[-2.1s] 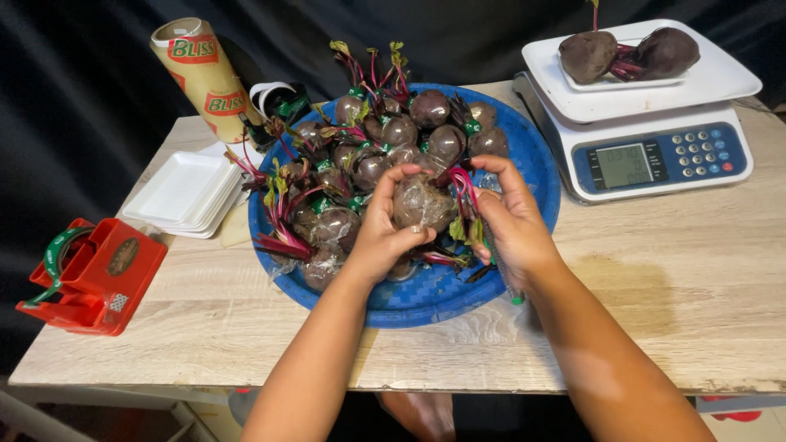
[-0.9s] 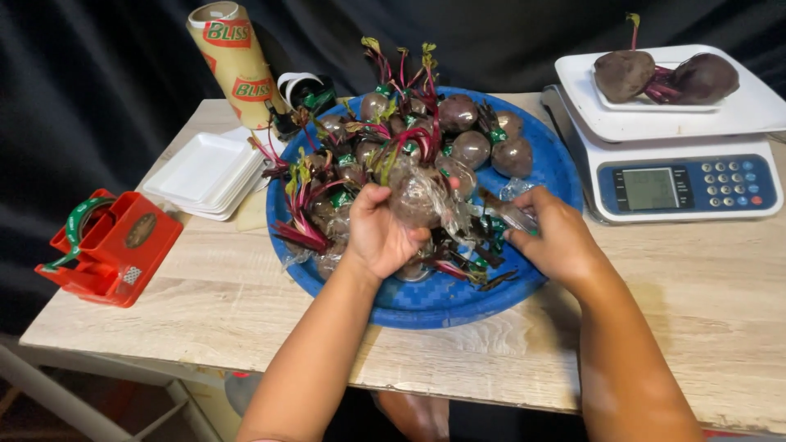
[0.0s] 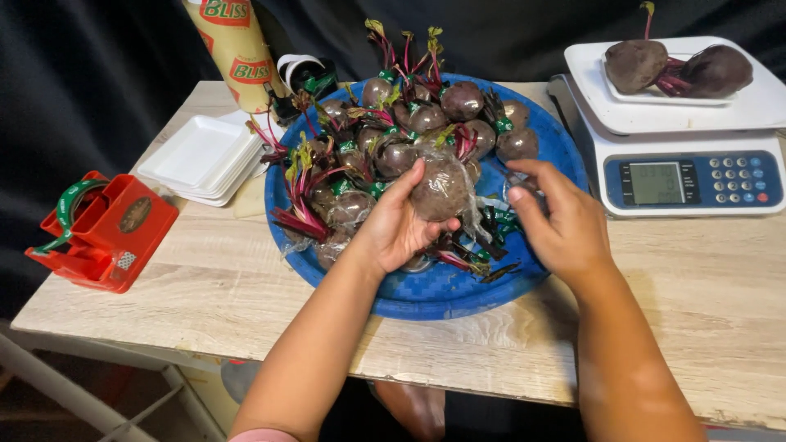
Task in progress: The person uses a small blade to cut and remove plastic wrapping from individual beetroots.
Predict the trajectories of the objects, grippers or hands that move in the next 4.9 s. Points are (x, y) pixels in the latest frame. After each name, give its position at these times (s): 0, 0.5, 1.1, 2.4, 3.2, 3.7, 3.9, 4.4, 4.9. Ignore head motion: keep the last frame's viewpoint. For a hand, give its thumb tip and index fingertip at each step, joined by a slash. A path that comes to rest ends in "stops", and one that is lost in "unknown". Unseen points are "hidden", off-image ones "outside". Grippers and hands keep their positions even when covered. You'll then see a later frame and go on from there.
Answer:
small knife with green handle: (522, 188) (533, 184) (529, 190) (510, 200) (571, 175) (642, 141) (628, 142) (556, 127) (487, 125)
wrapped beetroot with pink stems: (440, 190) (447, 197) (446, 201) (428, 199) (320, 256) (381, 268) (326, 222) stops
left hand: (419, 160)/(454, 181) (436, 168)/(453, 191) (434, 163)/(460, 198) (413, 162)/(445, 183) (377, 272)/(296, 221) (407, 302)/(365, 233) (382, 314)/(316, 252) (495, 394)/(536, 370) (480, 346)/(492, 342)
right hand: (515, 191)/(510, 163) (524, 184)/(525, 162) (517, 189)/(519, 179) (505, 214)/(514, 178) (554, 178)/(585, 147) (630, 153)/(656, 136) (621, 153)/(638, 140) (517, 137)/(543, 127) (470, 167)/(496, 110)

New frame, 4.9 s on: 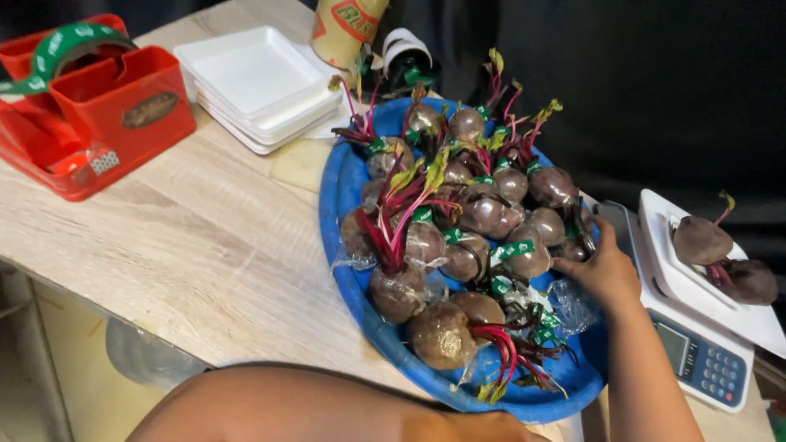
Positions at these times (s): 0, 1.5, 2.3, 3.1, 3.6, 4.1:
small knife with green handle: (586, 231) (622, 263) (669, 299) (647, 295) (637, 296) (679, 301)
wrapped beetroot with dark stems: (570, 252) (561, 255) (587, 264) (521, 272) (517, 272) (534, 295)
strip of green printed tape: hidden hidden (631, 239) (559, 243) (560, 262) (575, 275)
left hand: outside outside/(498, 414) (590, 322)/(584, 280) (553, 278)/(543, 273) (609, 317)/(562, 279) (591, 292)/(600, 322)
right hand: (551, 261)/(596, 221) (556, 265)/(639, 263) (644, 284)/(675, 265) (610, 283)/(618, 276) (600, 284)/(601, 286) (635, 290)/(639, 294)

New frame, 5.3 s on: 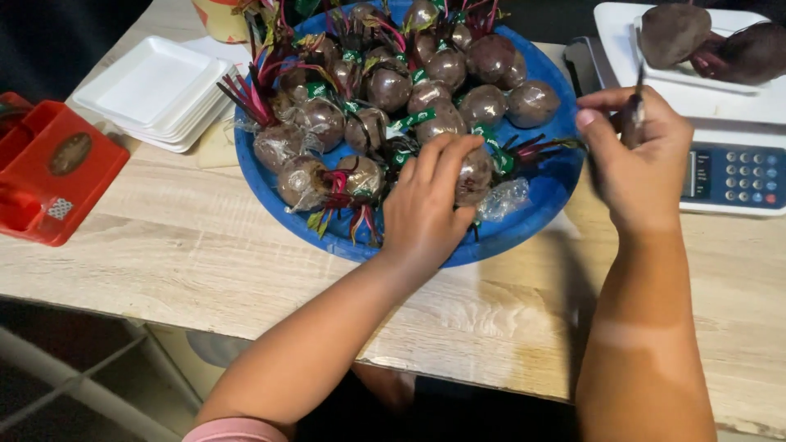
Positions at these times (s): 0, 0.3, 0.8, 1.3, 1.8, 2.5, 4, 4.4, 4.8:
small knife with green handle: (634, 113) (552, 136) (521, 143) (501, 166) (574, 138) (664, 121) (586, 135) (592, 127) (551, 147)
wrapped beetroot with dark stems: (467, 174) (471, 177) (467, 172) (430, 156) (451, 171) (454, 172) (445, 166) stops
strip of green printed tape: (497, 153) (503, 172) (494, 159) (457, 134) (496, 136) (595, 123) (538, 169) (534, 179) (530, 188)
left hand: (464, 214)/(478, 144) (454, 214)/(481, 147) (470, 206)/(464, 135) (464, 158)/(418, 137) (462, 151)/(453, 164) (455, 153)/(456, 163) (448, 153)/(437, 154) stops
right hand: (585, 113)/(584, 106) (536, 138)/(533, 124) (509, 152)/(506, 116) (501, 163)/(482, 132) (561, 136)/(564, 115) (629, 129)/(647, 108) (570, 154)/(590, 131) (588, 158)/(611, 114) (542, 173)/(557, 136)

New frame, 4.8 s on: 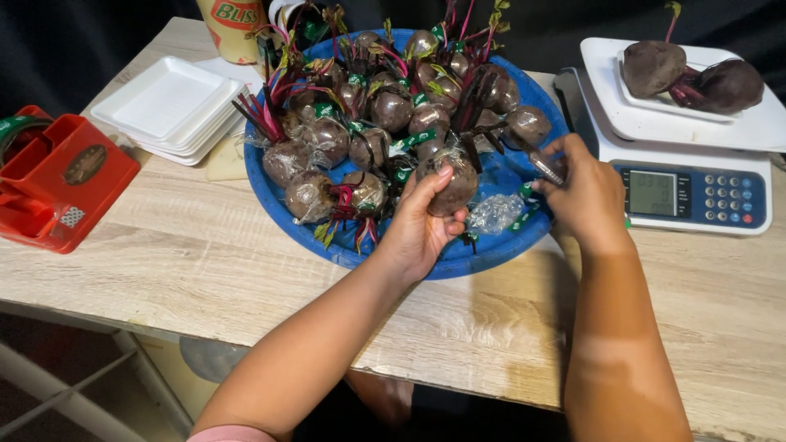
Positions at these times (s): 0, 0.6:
small knife with green handle: (545, 166) (562, 146)
left hand: (451, 168)/(441, 169) (412, 152)/(474, 178)
right hand: (537, 189)/(551, 156) (520, 156)/(532, 139)

